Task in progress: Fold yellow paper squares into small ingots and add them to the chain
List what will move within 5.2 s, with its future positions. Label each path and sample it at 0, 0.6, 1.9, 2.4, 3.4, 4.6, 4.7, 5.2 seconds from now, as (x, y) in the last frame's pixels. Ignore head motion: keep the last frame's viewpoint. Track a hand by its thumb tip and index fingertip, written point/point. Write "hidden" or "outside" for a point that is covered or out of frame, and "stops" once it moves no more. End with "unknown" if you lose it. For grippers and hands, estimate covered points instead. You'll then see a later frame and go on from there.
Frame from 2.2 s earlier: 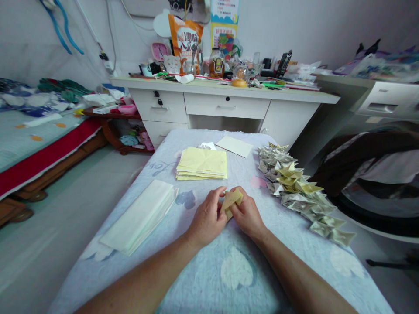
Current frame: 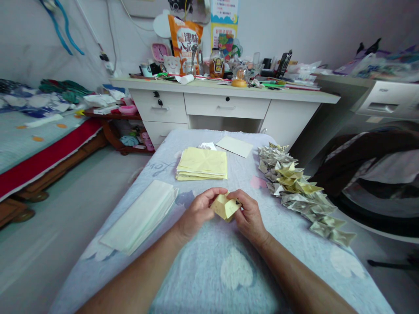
small folded yellow paper: (225, 207) (220, 212) (227, 202) (226, 198) (223, 201) (225, 209) (224, 209) (226, 214)
left hand: (220, 213)/(227, 192) (218, 195)/(215, 201) (220, 212)/(221, 211) (221, 210)/(220, 208) (222, 201)/(217, 199) (226, 209)/(221, 194) (225, 211)/(222, 198) (223, 204)/(221, 208)
right hand: (235, 206)/(227, 200) (230, 212)/(220, 200) (230, 196)/(232, 201) (223, 207)/(229, 194) (230, 212)/(227, 187) (228, 199)/(229, 205) stops

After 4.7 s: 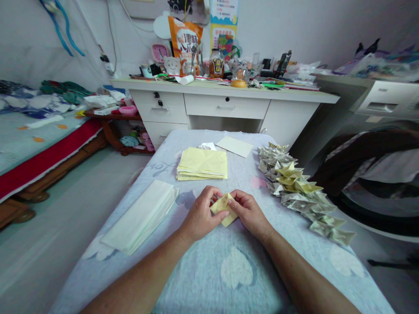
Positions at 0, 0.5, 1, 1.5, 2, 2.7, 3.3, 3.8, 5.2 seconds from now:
small folded yellow paper: (225, 208) (226, 214) (226, 215) (229, 215) (228, 218) (225, 211) (225, 202) (221, 207) (219, 208)
left hand: (226, 211)/(222, 198) (223, 204)/(221, 208) (225, 206)/(224, 211) (224, 208)/(225, 211) (228, 205)/(225, 210) (226, 208)/(223, 212) (216, 203)/(221, 204) (219, 217)/(225, 210) (218, 204)/(225, 196)
right hand: (228, 200)/(228, 205) (226, 201)/(228, 207) (223, 205)/(229, 207) (227, 199)/(230, 202) (227, 201)/(230, 205) (225, 203)/(229, 206) (232, 202)/(231, 203) (236, 215)/(226, 214) (228, 212)/(226, 209)

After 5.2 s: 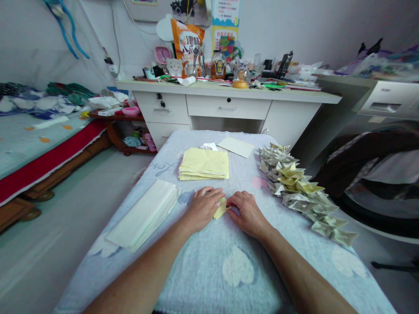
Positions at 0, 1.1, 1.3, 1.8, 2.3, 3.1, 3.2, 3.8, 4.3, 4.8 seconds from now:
left hand: (219, 204)/(227, 196) (219, 199)/(226, 199) (219, 199)/(226, 198) (220, 200)/(226, 198) (221, 205)/(227, 197) (222, 206)/(227, 197) (222, 207)/(227, 198) (223, 207)/(228, 196) (221, 209)/(227, 197) (209, 205)/(219, 189)
right hand: (230, 211)/(227, 208) (229, 207)/(226, 207) (230, 207)/(226, 206) (228, 206)/(226, 206) (231, 206)/(228, 205) (232, 205)/(225, 200) (231, 207)/(222, 201) (235, 209)/(222, 205) (241, 213)/(232, 214) (243, 215)/(237, 218)

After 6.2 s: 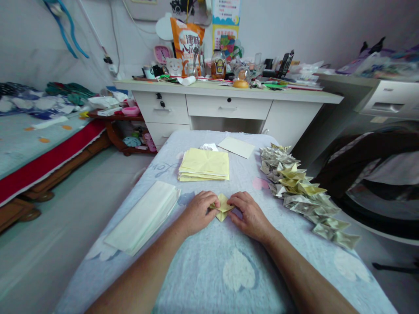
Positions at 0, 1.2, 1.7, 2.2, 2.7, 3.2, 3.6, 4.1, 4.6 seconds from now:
left hand: (216, 210)/(219, 210) (214, 204)/(214, 207) (216, 208)/(216, 208) (216, 206)/(215, 208) (217, 205)/(213, 207) (217, 205)/(213, 208) (214, 205)/(214, 203) (222, 209)/(227, 211) (224, 217)/(227, 213)
right hand: (230, 213)/(226, 206) (232, 209)/(233, 211) (227, 209)/(229, 213) (232, 206)/(233, 209) (233, 207)/(235, 212) (233, 207)/(236, 212) (233, 207)/(236, 211) (232, 207)/(236, 212) (236, 207)/(238, 211)

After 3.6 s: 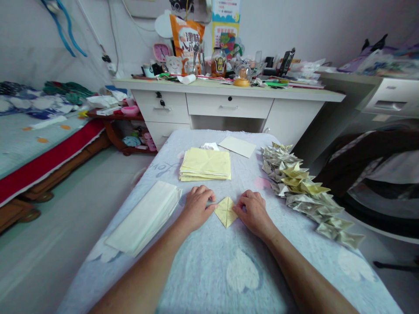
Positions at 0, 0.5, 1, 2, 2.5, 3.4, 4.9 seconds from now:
left hand: (215, 205)/(215, 202) (224, 209)/(229, 211) (226, 217)/(229, 213) (227, 219)/(229, 215) (229, 220)/(234, 212) (226, 222)/(230, 215) (231, 205)/(229, 200)
right hand: (234, 206)/(238, 211) (234, 207)/(238, 212) (238, 207)/(240, 211) (240, 206)/(240, 211) (242, 209)/(241, 208) (231, 205)/(231, 194) (243, 210)/(235, 196)

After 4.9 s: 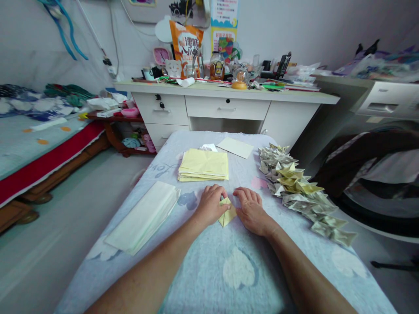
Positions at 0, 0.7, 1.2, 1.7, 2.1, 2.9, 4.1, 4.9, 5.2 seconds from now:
small folded yellow paper: (227, 212) (226, 196) (232, 199) (232, 202) (232, 209) (231, 204) (233, 204) (231, 202) (230, 202)
left hand: (228, 205)/(226, 200) (225, 192)/(221, 182) (228, 199)/(230, 199) (225, 203)/(230, 200) (222, 210)/(229, 208) (225, 209)/(225, 211) (232, 212)/(234, 214) (227, 205)/(224, 207) (224, 204)/(221, 207)
right hand: (241, 209)/(233, 196) (230, 203)/(233, 200) (234, 202)/(236, 203) (238, 203)/(234, 203) (235, 210)/(232, 208) (238, 210)/(236, 209) (244, 207)/(241, 207) (238, 203)/(239, 207) (238, 202)/(240, 206)

